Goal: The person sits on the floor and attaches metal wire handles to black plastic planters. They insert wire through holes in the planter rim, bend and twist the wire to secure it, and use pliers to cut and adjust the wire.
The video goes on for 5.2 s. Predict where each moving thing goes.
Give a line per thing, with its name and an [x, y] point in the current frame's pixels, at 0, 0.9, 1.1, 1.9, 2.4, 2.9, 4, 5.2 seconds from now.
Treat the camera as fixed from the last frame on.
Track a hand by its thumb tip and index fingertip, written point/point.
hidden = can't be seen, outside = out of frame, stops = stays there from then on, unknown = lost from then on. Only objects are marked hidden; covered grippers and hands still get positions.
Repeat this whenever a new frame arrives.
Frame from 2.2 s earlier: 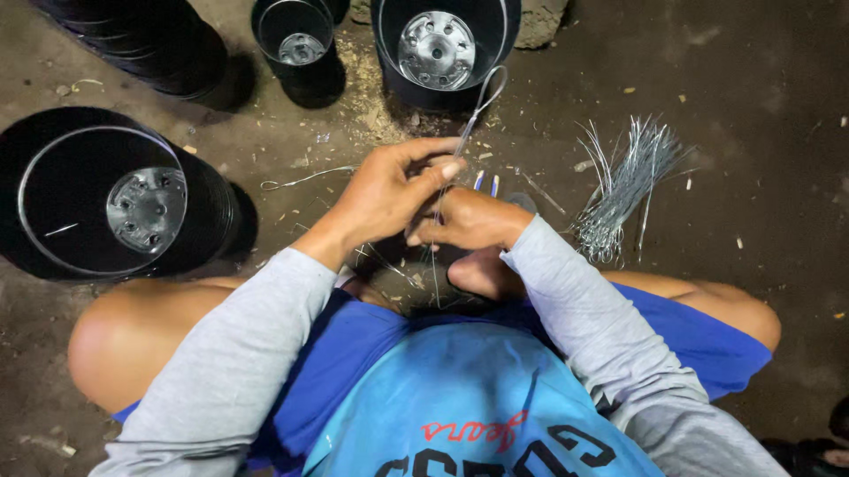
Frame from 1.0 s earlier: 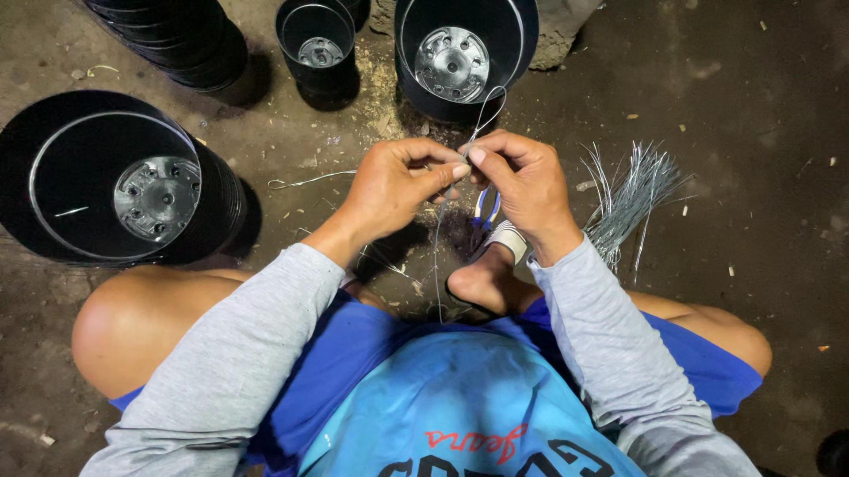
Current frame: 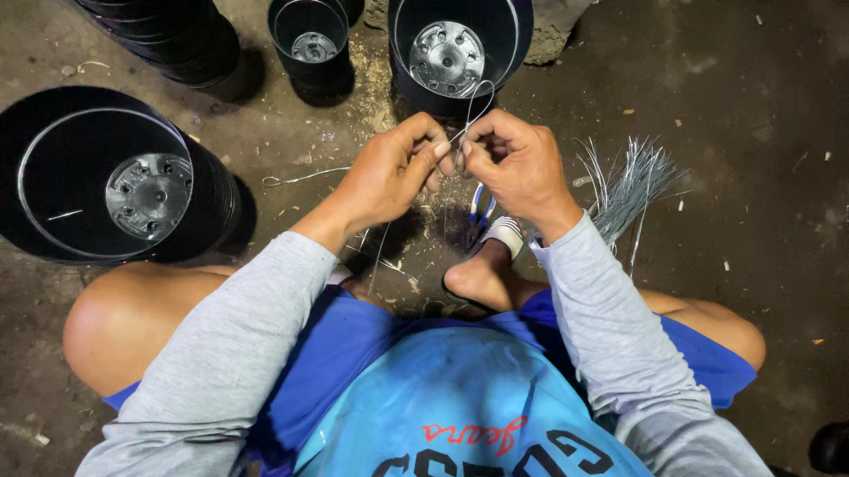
looped metal wire hanger: [448, 143] [413, 131] [401, 116] [442, 130] [473, 190] [612, 136] outside [741, 127]
black plastic planter: [458, 40] [458, 40] [458, 40] [458, 40] [458, 40] [458, 40] outside [536, 216]
left hand: [443, 148]/[446, 152] [394, 96]/[400, 72] [375, 91]/[372, 73] [380, 106]/[373, 113] [460, 149]/[458, 134] [491, 72]/[488, 56] [551, 41]/[555, 29] [524, 201]/[523, 194]
right hand: [468, 147]/[468, 146] [454, 195]/[441, 191] [476, 207]/[482, 186] [518, 231]/[518, 221] [495, 279]/[495, 277] [536, 258]/[534, 252] [622, 212]/[621, 208] [570, 211]/[573, 210]

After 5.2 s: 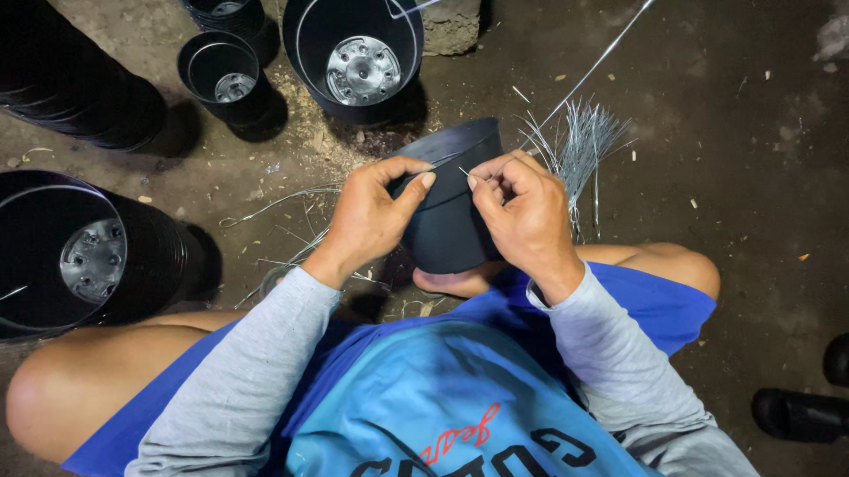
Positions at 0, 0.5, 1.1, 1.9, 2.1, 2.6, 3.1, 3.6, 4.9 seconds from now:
looped metal wire hanger: [597, 64] [548, 74] [500, 105] [487, 108] [473, 119] [482, 172] [431, 151] [488, 132] [486, 127]
black plastic planter: [448, 192] [437, 181] [430, 211] [433, 208] stops
left hand: [432, 181]/[433, 175] [454, 213]/[454, 206] [470, 235]/[467, 209] [463, 237]/[463, 222] [463, 239]/[461, 225] [459, 242]/[460, 229] [451, 241]/[455, 236] [460, 238]/[457, 235] [470, 219]/[461, 220]
right hand: [473, 180]/[477, 179] [486, 208]/[487, 207] [472, 232]/[472, 220] [464, 246]/[468, 230] [466, 248]/[472, 232] [466, 241]/[468, 232] [464, 244]/[468, 236] [474, 241]/[471, 228] [476, 245]/[475, 240]

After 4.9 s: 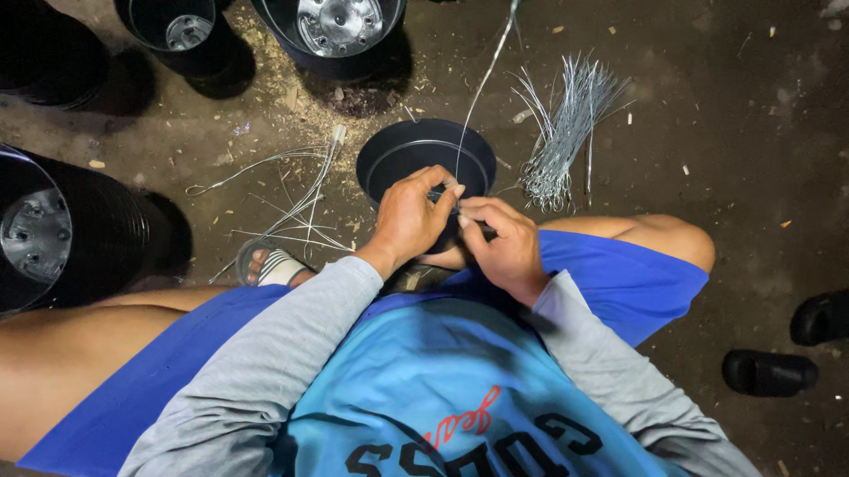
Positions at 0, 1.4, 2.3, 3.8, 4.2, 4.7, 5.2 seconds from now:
looped metal wire hanger: [480, 86] [496, 85] [496, 20] [416, 65] [414, 70] [406, 80] [402, 79]
black plastic planter: [426, 175] [432, 173] [432, 203] [453, 189] [451, 186] stops
left hand: [461, 190]/[452, 191] [452, 192]/[446, 188] [403, 131]/[399, 136] [449, 189]/[448, 182] [445, 182]/[446, 175] stops
right hand: [467, 219]/[466, 213] [453, 223]/[457, 209] [549, 179]/[545, 177] [506, 141]/[507, 138] [487, 169]/[483, 166] [477, 175]/[473, 171] [473, 180]/[475, 178]

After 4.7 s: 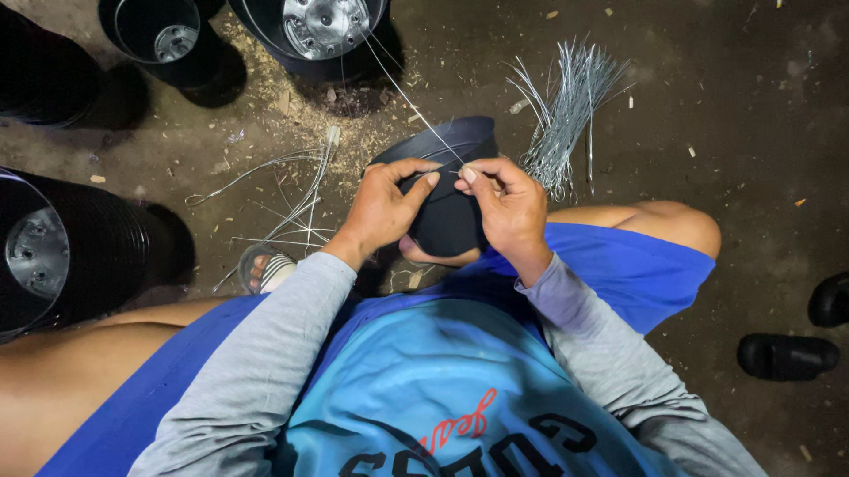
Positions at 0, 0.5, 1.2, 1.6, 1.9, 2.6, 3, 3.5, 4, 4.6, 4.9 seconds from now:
looped metal wire hanger: [391, 80] [386, 80] [397, 77] [388, 64] [389, 59] [417, 57] [402, 88] [406, 90] [424, 89] [418, 90] [436, 88]
left hand: [436, 180]/[438, 174] [438, 182]/[434, 174] [443, 194]/[442, 184] [448, 192]/[449, 182] [451, 199]/[452, 195] [443, 204]/[450, 200] [446, 213]/[448, 210] [452, 214]/[446, 203] [459, 209]/[457, 194] [461, 196]/[458, 192] [463, 199]/[466, 191]
right hand: [470, 172]/[466, 168] [465, 178]/[467, 176] [465, 187]/[468, 184] [463, 194]/[466, 188] [465, 203]/[477, 184] [462, 207]/[470, 204] [460, 216]/[465, 209] [464, 215]/[465, 204] [470, 200]/[470, 201] [471, 214]/[473, 215] [461, 207]/[475, 207]

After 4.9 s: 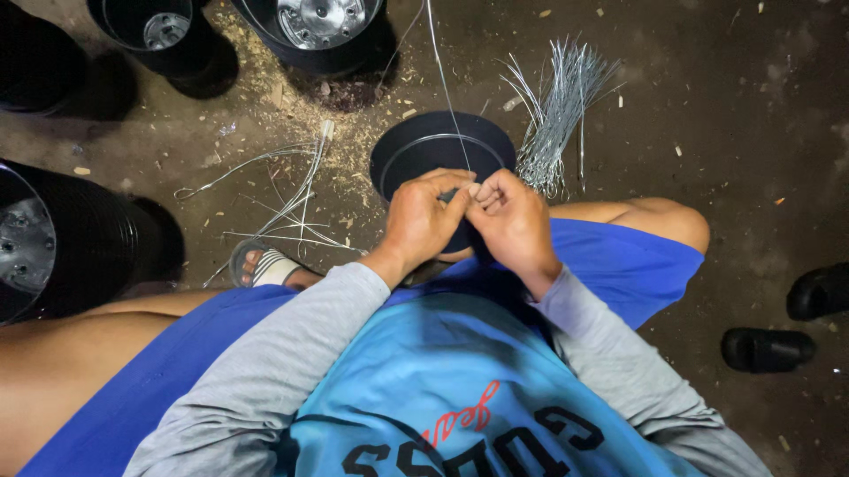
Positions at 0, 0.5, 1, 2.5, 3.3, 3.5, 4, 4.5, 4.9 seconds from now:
looped metal wire hanger: [443, 80] [428, 67] [403, 81] hidden hidden hidden hidden hidden hidden
black plastic planter: [443, 172] [443, 169] [444, 180] outside hidden hidden hidden hidden hidden
left hand: [470, 191]/[472, 184] [470, 193]/[469, 189] [387, 116]/[360, 86] unknown
right hand: [466, 200]/[480, 201] [475, 218]/[474, 209] [466, 227]/[470, 224] [165, 190]/[129, 176] [91, 243]/[46, 223] [240, 257]/[193, 234] [350, 214]/[347, 210] [327, 234]/[316, 222] [336, 212]/[328, 213]

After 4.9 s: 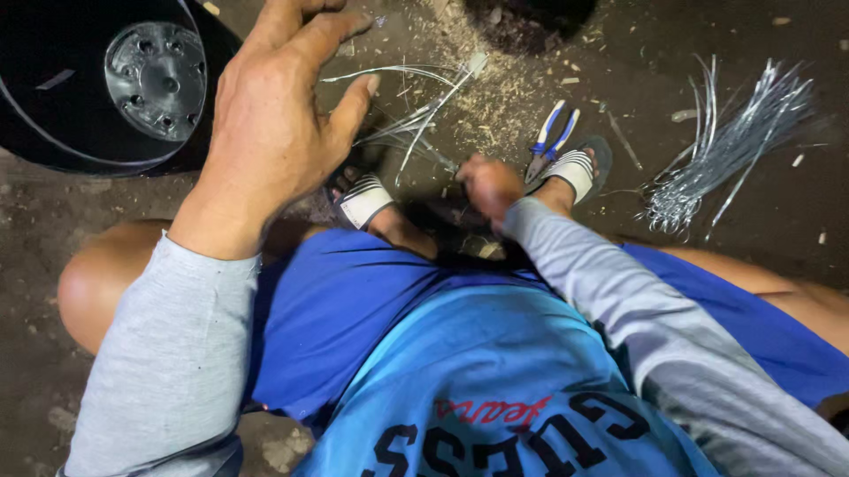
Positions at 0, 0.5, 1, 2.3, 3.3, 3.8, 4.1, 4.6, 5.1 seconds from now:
looped metal wire hanger: hidden [500, 109] [525, 128] [589, 151] [542, 112] [537, 109] [543, 83] [535, 65] [544, 124]
looped metal wire hanger: [411, 135] [507, 126] [538, 148] [642, 202] [566, 146] [558, 145] [564, 119] [554, 93] [577, 163]
left hand: [366, 89]/[358, 26] [404, 146]/[399, 99] [404, 181]/[406, 135] [581, 167]/[585, 152] [530, 107]/[539, 85] [526, 105]/[535, 73] [532, 95]/[546, 38] [525, 47]/[521, 43] [531, 74]/[532, 57]
right hand: [458, 174]/[449, 172] [596, 124]/[591, 125] [642, 141]/[637, 140] [601, 146]/[596, 140] [559, 126]/[558, 107] [571, 128]/[569, 104] [577, 105]/[576, 82] [586, 120]/[587, 88] [566, 195]/[556, 180]

